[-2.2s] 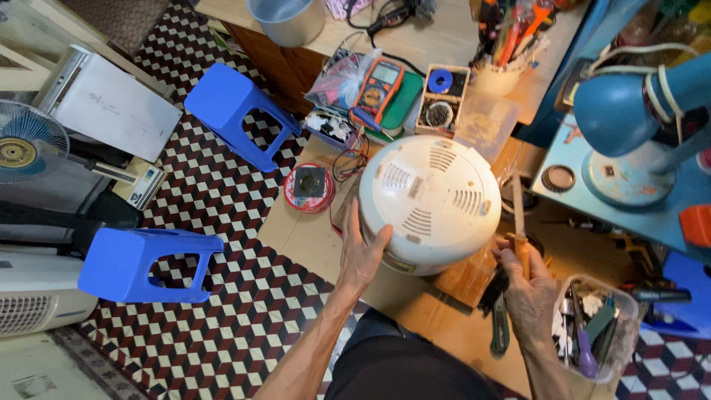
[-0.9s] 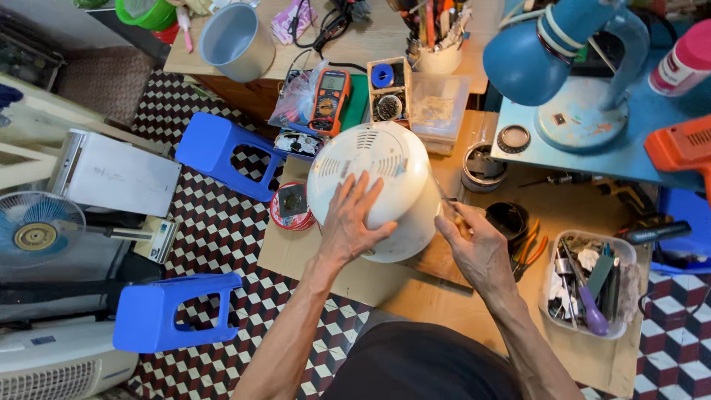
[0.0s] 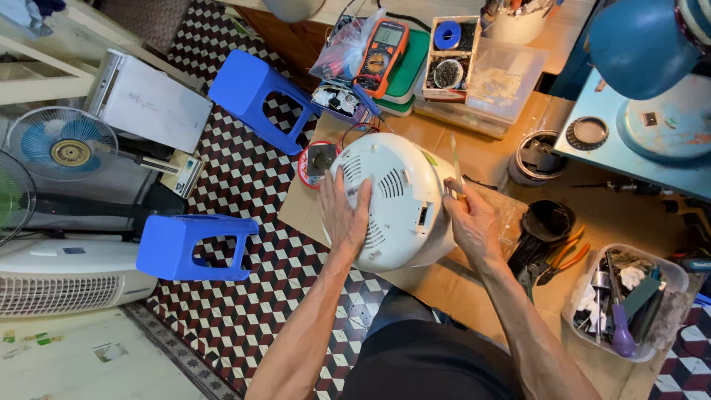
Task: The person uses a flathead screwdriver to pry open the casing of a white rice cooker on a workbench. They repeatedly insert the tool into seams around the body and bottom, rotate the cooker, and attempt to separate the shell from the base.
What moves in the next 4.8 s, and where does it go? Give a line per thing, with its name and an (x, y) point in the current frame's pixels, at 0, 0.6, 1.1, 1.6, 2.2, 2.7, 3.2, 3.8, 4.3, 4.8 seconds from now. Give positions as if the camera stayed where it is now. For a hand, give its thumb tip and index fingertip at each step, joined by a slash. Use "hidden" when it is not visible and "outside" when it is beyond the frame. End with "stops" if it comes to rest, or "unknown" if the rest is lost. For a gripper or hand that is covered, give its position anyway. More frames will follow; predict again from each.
white rice cooker: (389, 202) (425, 191) (442, 182) (436, 183) (424, 180) (421, 183) (412, 185) (416, 187) (407, 201) (395, 190)
orange-handled knife: (460, 191) (511, 229) (526, 188) (524, 196) (515, 170) (503, 182) (491, 184) (487, 212) (477, 218) (479, 188)
blue-handled screwdriver: (372, 108) (394, 99) (403, 97) (397, 100) (386, 98) (393, 106) (384, 107) (392, 97) (383, 112) (379, 103)
left hand: (367, 187)/(337, 168) (385, 168)/(357, 158) (405, 163)/(372, 153) (398, 161)/(360, 155) (381, 154)/(354, 145) (380, 161)/(353, 149) (371, 165)/(346, 153) (376, 153)/(348, 149) (368, 163)/(344, 162) (360, 153)/(339, 154)
right hand: (446, 199)/(445, 183) (509, 233)/(501, 233) (522, 195)/(514, 169) (522, 204)/(507, 177) (512, 174)/(489, 167) (490, 177)/(496, 190) (472, 178)/(485, 197) (475, 198)/(473, 214) (469, 209)/(463, 223) (454, 182)/(473, 202)

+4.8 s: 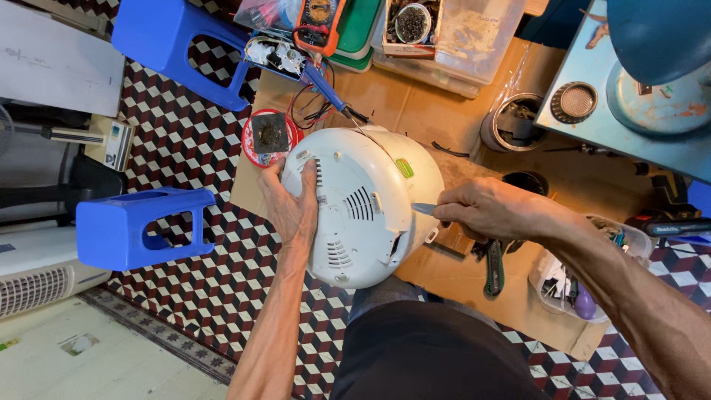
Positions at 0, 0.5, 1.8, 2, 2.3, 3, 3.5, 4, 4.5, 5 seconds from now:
white rice cooker: (361, 206) (348, 207) (241, 214) (219, 199) (240, 173) (251, 133) (280, 136) (316, 142) (325, 152) (341, 153)
orange-handled knife: (461, 216) (487, 209) (326, 253) (333, 254) (323, 260) (313, 230) (399, 161) (419, 204) (428, 183) (428, 196)
blue-handled screwdriver: (331, 96) (325, 108) (196, 148) (149, 134) (183, 129) (194, 119) (210, 124) (237, 121) (244, 131) (255, 127)
left hand: (314, 166)/(288, 163) (308, 171)/(280, 166) (194, 217)/(189, 203) (211, 164)/(204, 133) (254, 170)/(261, 135) (257, 158)/(264, 123) (270, 170)/(280, 132) (312, 183)/(323, 142) (317, 199)/(330, 158) (333, 194)/(338, 155)
right hand: (432, 211)/(453, 230) (422, 210)/(443, 218) (315, 213)/(319, 223) (320, 212)/(324, 215) (317, 212)/(318, 214) (307, 201)/(310, 200) (357, 171)/(375, 182) (372, 199)/(380, 204) (367, 188)/(383, 202) (377, 192)/(382, 205)

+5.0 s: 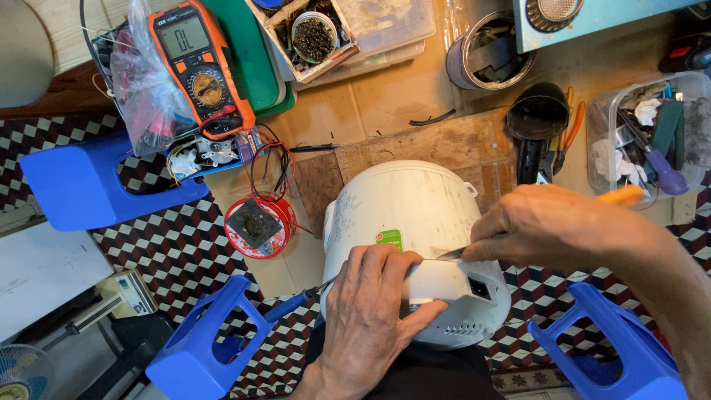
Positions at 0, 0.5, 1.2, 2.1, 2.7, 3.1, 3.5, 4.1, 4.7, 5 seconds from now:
white rice cooker: (411, 251) (432, 260) (461, 260) (426, 377) (391, 390) (417, 389) outside (394, 335) (382, 300) (379, 304)
orange-handled knife: (539, 224) (562, 271) (610, 319) (594, 354) outside outside outside (531, 371) (507, 368) (510, 361)
blue-handled screwdriver: (298, 300) (315, 310) (339, 306) hidden hidden (295, 388) (286, 383) (292, 369) (298, 352) (271, 317)
left hand: (441, 309)/(412, 259) (447, 319)/(425, 274) (456, 313)/(431, 264) (371, 339)/(369, 293) outside/(342, 358) outside/(314, 390) (302, 396)/(312, 357) (314, 387)/(298, 353) (309, 364)/(297, 307) (287, 333)/(296, 286)
right hand: (473, 257)/(482, 261) (513, 277)/(503, 275) (546, 313)/(552, 308) (522, 336)/(531, 330) (482, 387)/(489, 351) (507, 388)/(508, 354) (508, 397)/(508, 371) (507, 341)/(513, 307) (496, 326)/(487, 328) (485, 321)/(488, 317)

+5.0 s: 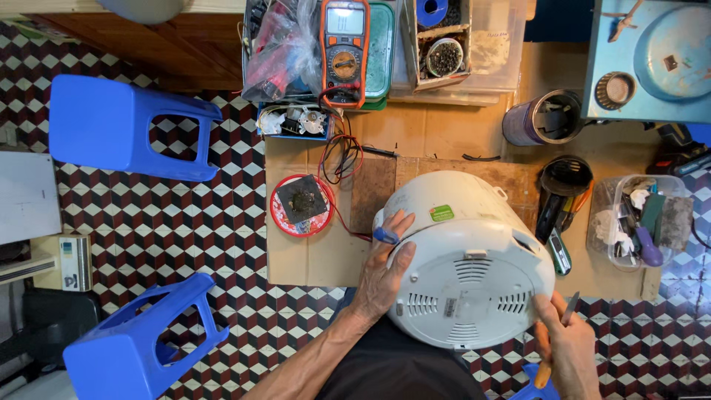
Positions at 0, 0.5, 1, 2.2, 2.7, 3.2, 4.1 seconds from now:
white rice cooker: (464, 260) (478, 167) (498, 156) (573, 174) (564, 172) (530, 185) (489, 207)
orange-handled knife: (557, 339) (581, 226) (590, 214) (648, 257) (638, 258) (583, 282) (529, 308)
blue-handled screwdriver: (388, 237) (397, 109) (437, 69) (509, 82) (495, 77) (466, 84) (441, 108)
left hand: (412, 246)/(412, 219) (422, 132)/(419, 109) (458, 119)/(435, 89) (636, 194)/(625, 172) (499, 250)/(475, 229) (452, 254)/(440, 231) (443, 279)/(402, 213)
right hand: (542, 299)/(535, 305) (562, 180)/(550, 184) (582, 163)/(560, 179) (627, 232)/(612, 214) (621, 232)/(602, 211) (591, 241)/(570, 232) (560, 265)/(532, 263)

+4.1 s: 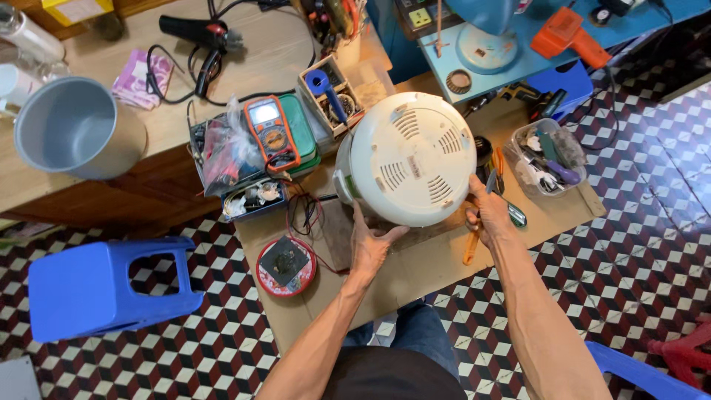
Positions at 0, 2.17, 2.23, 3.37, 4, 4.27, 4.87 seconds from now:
white rice cooker: (407, 161) (418, 149) (416, 147) (416, 142) (415, 142) (413, 141) (417, 127)
orange-handled knife: (479, 220) hidden (539, 349) (448, 251) (422, 238) (417, 239) (397, 229)
blue-handled screwdriver: (337, 109) (367, 89) (368, 87) (372, 77) (370, 76) (369, 74) (371, 68)
left hand: (404, 231)/(353, 202) (438, 210)/(376, 165) (440, 207)/(377, 163) (424, 191)/(384, 155) (411, 186)/(383, 151) (407, 182)/(381, 150) (414, 150)/(369, 116)
right hand: (474, 173)/(462, 188) (612, 296)/(573, 274) (565, 287)/(533, 274) (439, 231)/(434, 230) (412, 216)/(406, 217) (411, 215)/(406, 216) (409, 196)/(398, 204)

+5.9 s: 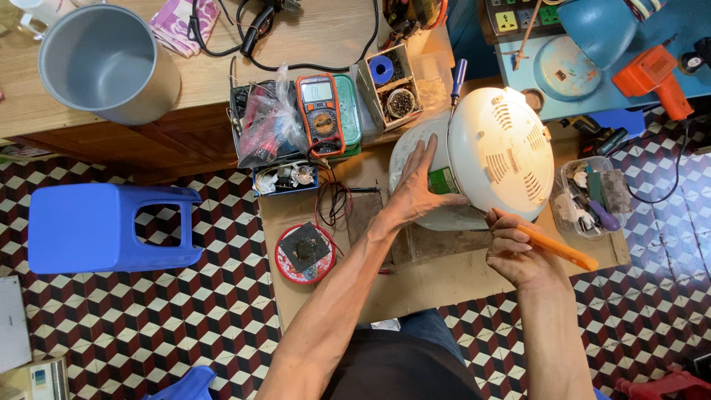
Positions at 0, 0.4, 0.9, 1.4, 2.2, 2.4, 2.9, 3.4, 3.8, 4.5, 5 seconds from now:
white rice cooker: (473, 159) (473, 161) (485, 169) (486, 193) (475, 205) (473, 201) (459, 186) (449, 176) (452, 168) (462, 156) (454, 160)
orange-handled knife: (531, 234) (492, 262) (475, 269) (467, 296) (450, 302) (442, 294) (419, 273) (411, 257) (467, 250) (461, 235) (388, 250)
blue-handled screwdriver: (457, 87) (457, 87) (456, 93) (453, 106) (444, 111) (441, 109) (430, 102) (426, 96) (428, 95) (356, 150) (356, 150)
left hand: (467, 209)/(435, 136) (468, 209)/(432, 143) (470, 216)/(434, 149) (468, 230)/(431, 162) (457, 236)/(423, 165) (452, 232)/(418, 164) (439, 222)/(406, 156) (433, 213)/(402, 147) (435, 209)/(404, 145) (419, 204)/(400, 153) (410, 208)/(395, 158)
right hand: (507, 212)/(497, 213) (486, 226)/(474, 231) (469, 261)/(469, 251) (460, 297)/(480, 272) (444, 305)/(457, 287) (436, 299)/(450, 282) (412, 280)/(428, 265) (402, 261)/(420, 252) (455, 246)/(455, 236) (455, 233)/(449, 230) (382, 252)/(401, 243)

